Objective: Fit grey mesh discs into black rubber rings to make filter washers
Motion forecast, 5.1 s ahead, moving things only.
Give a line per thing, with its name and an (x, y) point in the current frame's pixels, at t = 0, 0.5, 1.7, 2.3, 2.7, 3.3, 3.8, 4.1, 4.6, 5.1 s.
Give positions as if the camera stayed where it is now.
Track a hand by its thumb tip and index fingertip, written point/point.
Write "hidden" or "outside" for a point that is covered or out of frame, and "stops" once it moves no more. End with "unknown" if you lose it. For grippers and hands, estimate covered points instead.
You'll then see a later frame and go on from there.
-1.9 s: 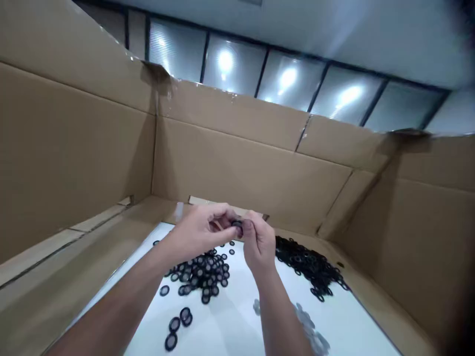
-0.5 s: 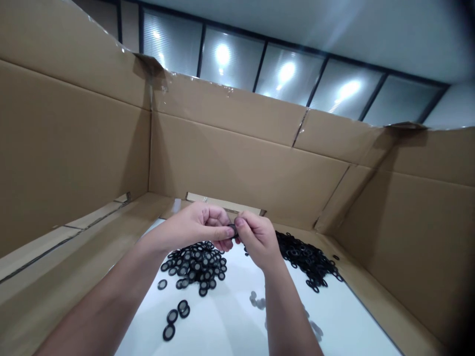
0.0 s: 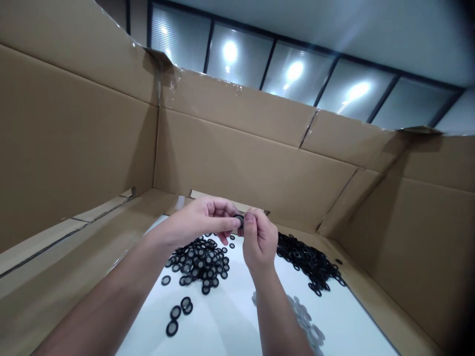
black rubber ring with mesh disc: (240, 221) (239, 226) (231, 228) (229, 236) (220, 238) (234, 235) (236, 223) (233, 229) (232, 217) (232, 217)
left hand: (242, 223)/(242, 225) (243, 226)/(237, 233) (235, 235)/(226, 236) (233, 240)/(219, 240) (222, 243)/(211, 242) (236, 240)/(220, 238) (240, 226)/(234, 231) (238, 233)/(222, 235) (236, 221)/(236, 220) (235, 219)/(238, 221)
right hand: (247, 215)/(245, 232) (242, 221)/(246, 240) (235, 229)/(240, 252) (233, 228)/(237, 249) (224, 232)/(238, 252) (238, 224)/(242, 246) (241, 217)/(244, 240) (237, 220)/(244, 244) (235, 229)/(231, 209) (239, 225)/(227, 214)

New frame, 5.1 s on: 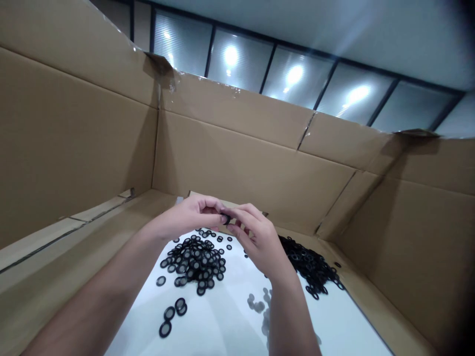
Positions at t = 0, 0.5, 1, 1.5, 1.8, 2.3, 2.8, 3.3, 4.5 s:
black rubber ring with mesh disc: (226, 218) (231, 224) (212, 208) (214, 209) hidden hidden hidden hidden hidden
left hand: (229, 219)/(231, 221) (234, 225)/(230, 229) (217, 207)/(215, 208) (216, 211)/(217, 211) (220, 211)/(219, 213) (238, 233)/(234, 238) (260, 285)/(254, 290) (252, 347)/(255, 353) (320, 299)/(319, 290)
right hand: (233, 225)/(221, 214) (223, 227)/(232, 220) (235, 224)/(243, 208) (252, 219)/(253, 212) (281, 235)/(281, 235) (263, 305)/(262, 299) outside outside outside

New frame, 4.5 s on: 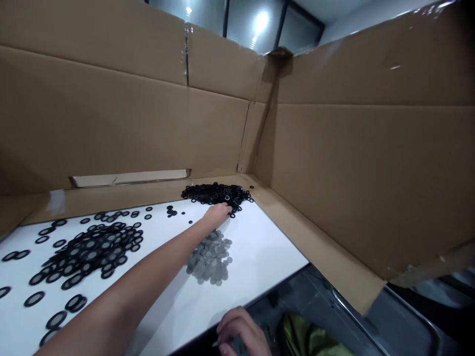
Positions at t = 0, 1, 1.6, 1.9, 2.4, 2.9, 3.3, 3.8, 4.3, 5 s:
black rubber ring: (229, 211) (60, 200) (7, 184) (18, 186) (23, 183) (15, 182) (6, 176) outside (6, 192) outside
grey mesh disc: (217, 343) (78, 198) (9, 182) (19, 184) (24, 183) (15, 182) (6, 176) outside (6, 192) outside
left hand: (232, 216)/(232, 211) (55, 200)/(72, 203) outside/(13, 190) outside/(23, 189) (2, 178)/(46, 181) outside/(31, 182) outside/(14, 183) outside outside/(11, 199) outside
right hand: (222, 345)/(221, 344) (77, 191)/(85, 195) outside/(23, 180) (14, 182)/(53, 199) (29, 181)/(59, 193) (21, 176)/(47, 191) (12, 170)/(36, 194) (7, 183)/(32, 205) (12, 176)/(46, 205) (3, 191)/(38, 211)

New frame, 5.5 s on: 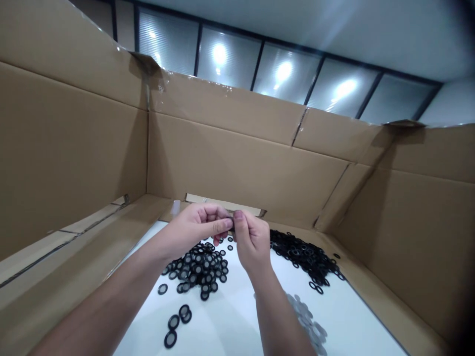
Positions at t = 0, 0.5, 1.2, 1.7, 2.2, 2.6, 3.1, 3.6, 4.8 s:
black rubber ring: (232, 222) (225, 229) (227, 228) (225, 225) (232, 223) (226, 229) (221, 221) (218, 231) (210, 237)
grey mesh disc: (232, 222) (225, 229) (227, 228) (225, 225) (232, 223) (226, 229) (220, 221) (218, 231) (210, 237)
left hand: (233, 222)/(233, 227) (229, 229)/(220, 234) (229, 228)/(219, 234) (230, 228)/(226, 232) (236, 225)/(231, 233) (228, 229)/(220, 235) (225, 222)/(223, 228) (222, 232)/(211, 239) (214, 239)/(201, 243)
right hand: (236, 214)/(238, 235) (231, 220)/(237, 240) (232, 219)/(237, 240) (232, 219)/(233, 239) (237, 214)/(238, 235) (233, 219)/(235, 239) (225, 225)/(228, 243) (222, 234)/(227, 256) (217, 233)/(224, 256)

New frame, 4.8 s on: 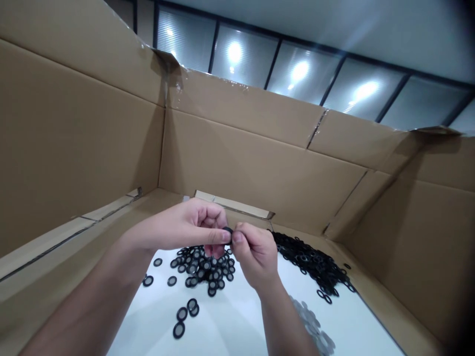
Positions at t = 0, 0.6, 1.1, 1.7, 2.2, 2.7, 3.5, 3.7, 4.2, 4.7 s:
black rubber ring: (228, 235) (236, 235) (235, 230) (244, 216) (248, 217) (244, 223) (245, 222) (246, 224) (241, 230) (246, 221)
grey mesh disc: (228, 235) (236, 235) (235, 230) (244, 216) (248, 217) (244, 223) (245, 222) (246, 224) (241, 230) (246, 221)
left hand: (233, 237)/(219, 240) (241, 238)/(225, 240) (240, 232)/(225, 234) (249, 213)/(237, 222) (253, 214)/(245, 223) (249, 225)/(242, 228) (249, 225)/(243, 233) (249, 223)/(241, 231) (245, 232)/(234, 236) (253, 223)/(249, 229)
right hand: (234, 232)/(240, 255) (240, 224)/(241, 248) (242, 223)/(243, 247) (246, 214)/(240, 233) (256, 218)/(242, 237) (256, 214)/(252, 237) (248, 217)/(255, 238) (250, 216)/(253, 237) (243, 219)/(249, 241) (252, 214)/(255, 235)

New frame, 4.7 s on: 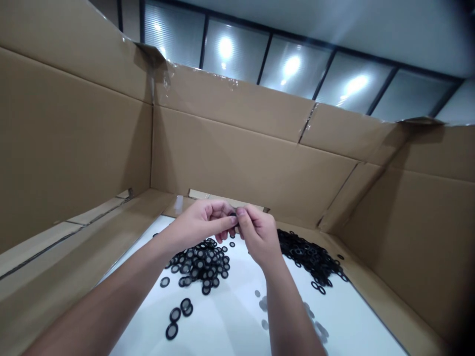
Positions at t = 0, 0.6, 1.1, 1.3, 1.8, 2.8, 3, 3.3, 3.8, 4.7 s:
left hand: (241, 220)/(237, 226) (235, 215)/(235, 220) (236, 219)/(236, 222) (235, 219)/(237, 223) (235, 218)/(235, 222) (235, 208)/(224, 226) (236, 210)/(226, 228) (237, 209)/(232, 218) (237, 212)/(235, 225) (238, 213)/(236, 221)
right hand: (240, 210)/(244, 231) (238, 214)/(238, 218) (232, 226)/(226, 212) (229, 225)/(227, 214) (229, 222)/(226, 214) (240, 207)/(240, 226) (241, 208)/(240, 226) (243, 208)/(241, 224) (243, 207)/(243, 225) (245, 207)/(245, 226)

